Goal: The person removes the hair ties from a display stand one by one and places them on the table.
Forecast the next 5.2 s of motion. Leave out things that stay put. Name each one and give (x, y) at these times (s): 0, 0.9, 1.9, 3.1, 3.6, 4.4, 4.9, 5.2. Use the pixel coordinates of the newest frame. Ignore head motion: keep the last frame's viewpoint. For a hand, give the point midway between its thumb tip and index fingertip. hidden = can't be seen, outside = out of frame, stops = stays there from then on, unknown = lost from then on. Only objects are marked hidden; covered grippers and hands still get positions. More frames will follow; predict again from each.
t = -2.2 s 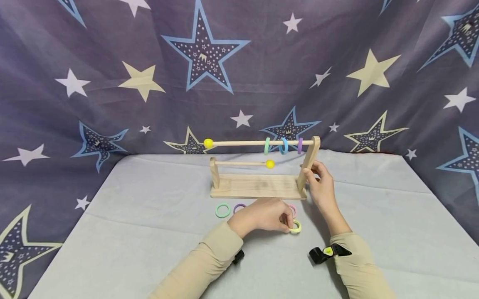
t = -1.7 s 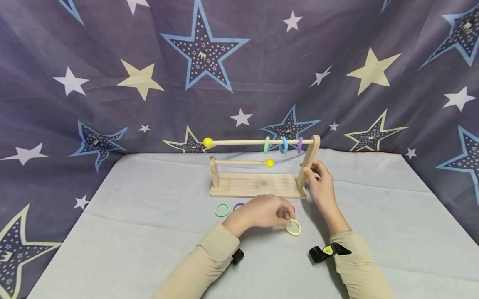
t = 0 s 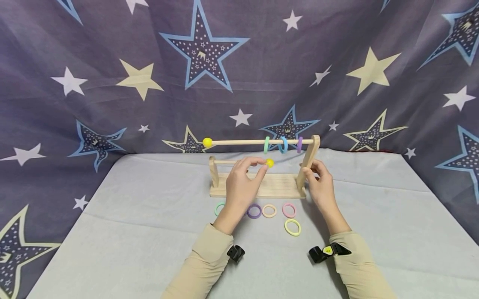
green hair tie: (266, 145) (266, 144) (253, 144) (224, 143) (214, 143) (205, 141) (199, 140) (203, 141)
left hand: (262, 164) (260, 152) (250, 152) (218, 150) (206, 148) (198, 147) stops

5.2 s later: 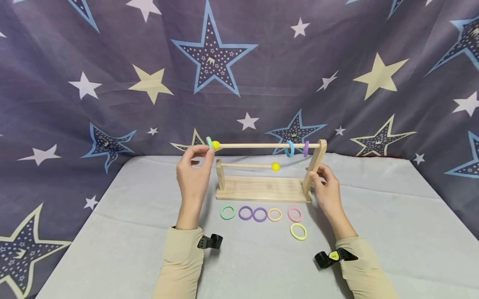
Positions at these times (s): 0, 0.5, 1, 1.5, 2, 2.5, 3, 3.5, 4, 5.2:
green hair tie: (210, 144) (222, 147) (241, 157) (261, 171) (269, 185) (283, 201) (284, 215) (282, 221) (280, 227) (280, 229)
left hand: (206, 149) (217, 153) (233, 165) (252, 177) (261, 190) (272, 204) (273, 217) (272, 222) (270, 227) (275, 220)

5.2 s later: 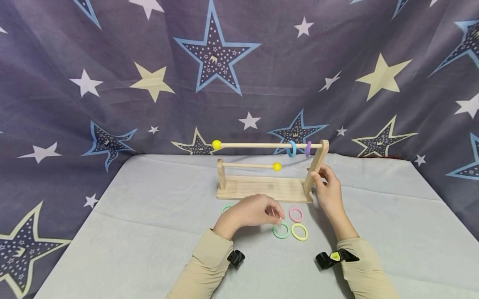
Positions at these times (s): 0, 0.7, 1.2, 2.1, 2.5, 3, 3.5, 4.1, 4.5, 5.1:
blue hair tie: (293, 149) (293, 149) (293, 149) (293, 149) (293, 149) (293, 148) (294, 147) (286, 146) (281, 146) (265, 146)
left hand: (276, 220) (284, 197) (280, 180) (281, 171) (284, 162) (288, 154) (289, 153) (282, 154) (275, 153) (262, 154)

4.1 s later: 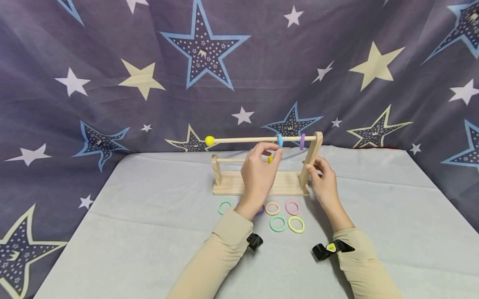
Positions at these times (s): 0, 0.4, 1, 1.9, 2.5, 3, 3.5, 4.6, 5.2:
blue hair tie: (280, 140) (274, 141) (259, 142) (231, 142) (218, 141) (210, 142) (201, 143) (216, 154) (241, 166)
left hand: (275, 148) (268, 148) (255, 149) (226, 149) (211, 148) (203, 148) (199, 148) (213, 161) (234, 173)

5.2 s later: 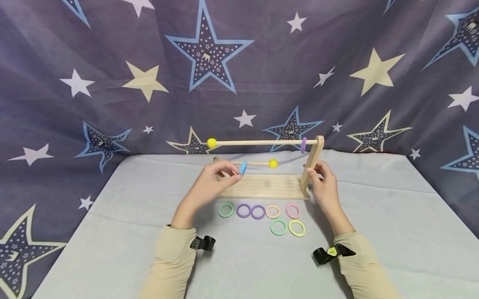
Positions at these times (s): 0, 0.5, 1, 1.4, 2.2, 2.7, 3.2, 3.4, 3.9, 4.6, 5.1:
blue hair tie: (242, 169) (256, 181) (264, 200) (266, 208) (264, 220) (263, 225) stops
left hand: (236, 175) (247, 187) (254, 203) (256, 211) (256, 221) (257, 227) (258, 225) (259, 223) (262, 210) (266, 190) (274, 176)

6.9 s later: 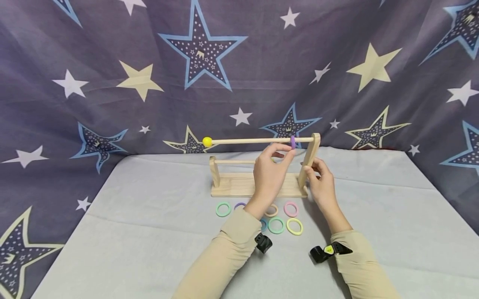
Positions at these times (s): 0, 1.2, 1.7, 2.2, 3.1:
purple hair tie: (293, 142) (268, 142) (255, 142) (242, 143) (220, 142)
left hand: (289, 149) (263, 149) (250, 149) (238, 150) (215, 150)

